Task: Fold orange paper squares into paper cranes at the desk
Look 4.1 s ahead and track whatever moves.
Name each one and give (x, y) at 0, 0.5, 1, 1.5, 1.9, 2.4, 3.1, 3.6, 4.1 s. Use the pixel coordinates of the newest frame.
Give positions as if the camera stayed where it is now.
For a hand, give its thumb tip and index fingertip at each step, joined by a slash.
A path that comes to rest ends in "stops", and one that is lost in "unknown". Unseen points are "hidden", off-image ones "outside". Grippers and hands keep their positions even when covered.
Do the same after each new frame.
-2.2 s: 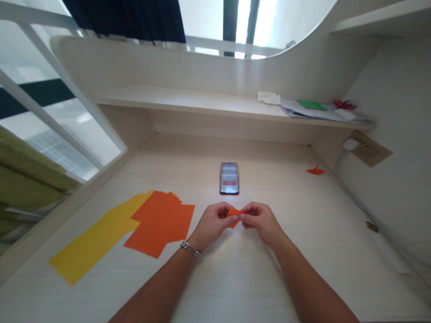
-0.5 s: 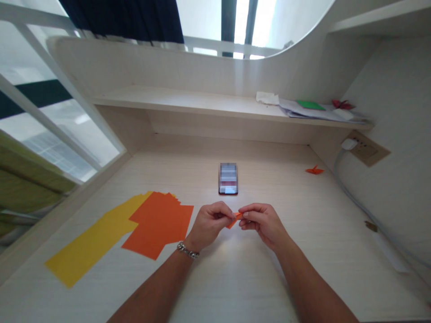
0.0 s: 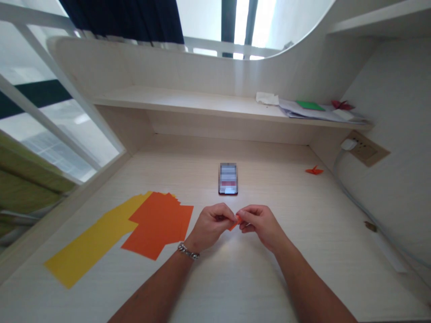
left hand: (236, 221)/(236, 223) (231, 220)/(240, 215) (236, 215)/(237, 214) (234, 213)/(237, 211) (235, 213)/(236, 208) (236, 214)/(235, 208) (235, 214)/(233, 208) stops
right hand: (240, 213)/(238, 216) (240, 215)/(239, 217) (239, 213)/(237, 217) (237, 216)/(236, 218) (237, 215)/(236, 218) (237, 215)/(236, 217) (239, 216)/(244, 211) (243, 210)/(245, 205) (239, 214)/(239, 215)

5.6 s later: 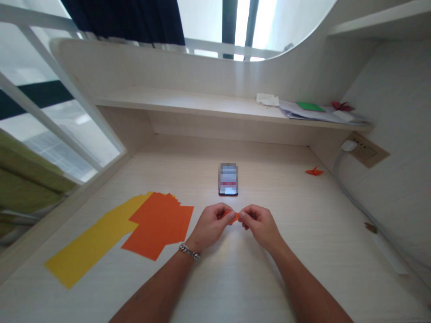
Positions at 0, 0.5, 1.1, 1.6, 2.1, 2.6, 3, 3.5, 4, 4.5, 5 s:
partly folded orange origami paper: (234, 218) (233, 217) (233, 229) (244, 220) (237, 220) (234, 223) (234, 218) (238, 217) (237, 218) (236, 219) (237, 212)
left hand: (236, 214)/(235, 220) (231, 214)/(231, 219) (234, 222)/(237, 227) (227, 219)/(230, 221) (237, 218)/(238, 224) (238, 216)/(236, 224) (233, 213)/(234, 219) (237, 217)/(236, 218) (239, 217)/(239, 219) (237, 213)/(238, 219) (237, 213)/(237, 215)
right hand: (241, 214)/(240, 220) (247, 220)/(243, 222) (241, 221)/(241, 225) (253, 213)/(254, 219) (243, 213)/(244, 218) (241, 216)/(239, 220) (242, 213)/(242, 216) (245, 208)/(243, 214) (242, 211)/(242, 214) (241, 212)/(241, 215) (236, 217)/(238, 221)

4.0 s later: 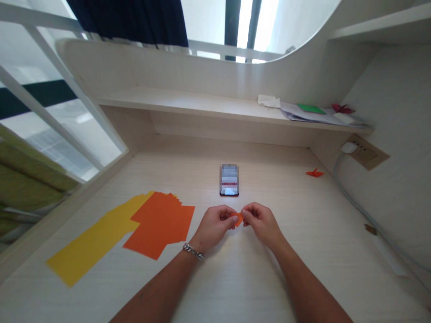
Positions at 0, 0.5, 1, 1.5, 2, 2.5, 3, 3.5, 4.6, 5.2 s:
partly folded orange origami paper: (238, 218) (237, 220) (238, 212) (237, 216) (239, 223) (239, 210) (236, 205) (237, 211) (237, 210) (233, 208)
left hand: (240, 217)/(239, 219) (238, 214)/(239, 219) (238, 213)/(238, 215) (240, 214)/(239, 218) (242, 218)/(242, 224) (239, 217)/(240, 206) (234, 207)/(233, 201) (235, 207)/(236, 209) (234, 206)/(235, 209) (230, 204)/(232, 206)
right hand: (243, 211)/(243, 214) (242, 212)/(241, 215) (237, 218)/(239, 221) (239, 217)/(238, 221) (242, 210)/(242, 215) (242, 208)/(244, 199) (242, 207)/(238, 204) (241, 207)/(240, 210) (245, 211)/(239, 206) (245, 211)/(239, 209)

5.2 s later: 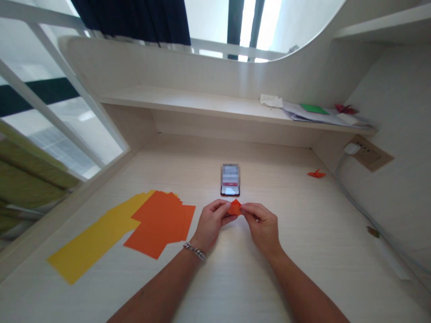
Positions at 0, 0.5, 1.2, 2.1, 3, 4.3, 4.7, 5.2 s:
partly folded orange origami paper: (235, 208) (236, 207) (236, 212) (246, 215) (243, 214) (233, 221) stops
left hand: (231, 204)/(234, 206) (232, 205)/(235, 207) (237, 219)/(239, 210) (242, 222)/(245, 207) (240, 217)/(243, 214) (236, 214)/(239, 207) (235, 216)/(239, 207) (235, 220)/(242, 211)
right hand: (246, 211)/(240, 209) (247, 210)/(240, 208) (241, 213)/(241, 204) (242, 219)/(245, 209) (242, 217)/(242, 218) (240, 216)/(237, 214) (239, 219)/(237, 215) (237, 223)/(237, 215)

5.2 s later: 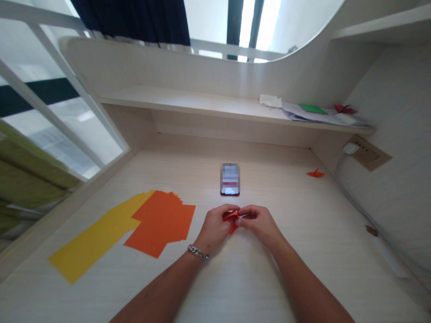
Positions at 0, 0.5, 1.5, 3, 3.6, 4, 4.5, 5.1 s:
left hand: (234, 219)/(242, 210) (238, 219)/(240, 210) (238, 215)/(237, 209) (237, 214)/(239, 208) (239, 212)/(242, 209) (238, 210)/(242, 211) (240, 213)/(242, 209) (237, 210)/(238, 211)
right hand: (237, 223)/(237, 215) (237, 224)/(238, 215) (243, 218)/(237, 212) (239, 214)/(235, 211) (241, 213)/(238, 213) (239, 214)/(237, 212) (239, 215)/(236, 212) (235, 218)/(235, 219)

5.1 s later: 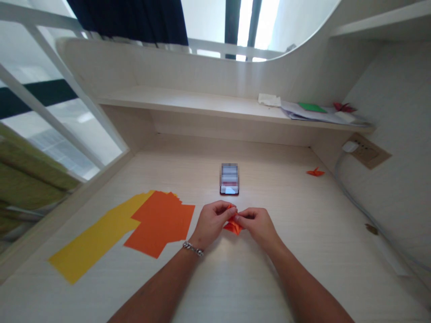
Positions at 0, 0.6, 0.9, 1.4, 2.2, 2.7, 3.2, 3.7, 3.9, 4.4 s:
left hand: (236, 210)/(237, 211) (235, 209)/(235, 211) (234, 210)/(235, 212) (231, 203)/(235, 211) (238, 217)/(237, 207) (238, 212)/(237, 208) (236, 215)/(236, 208) (234, 217)/(237, 214) (234, 217)/(237, 216) (237, 219)/(235, 224)
right hand: (235, 218)/(234, 219) (234, 220)/(233, 220) (234, 221)/(233, 221) (234, 221)/(233, 221) (241, 211)/(238, 210) (240, 214)/(237, 213) (239, 215)/(236, 213) (240, 217)/(236, 214) stops

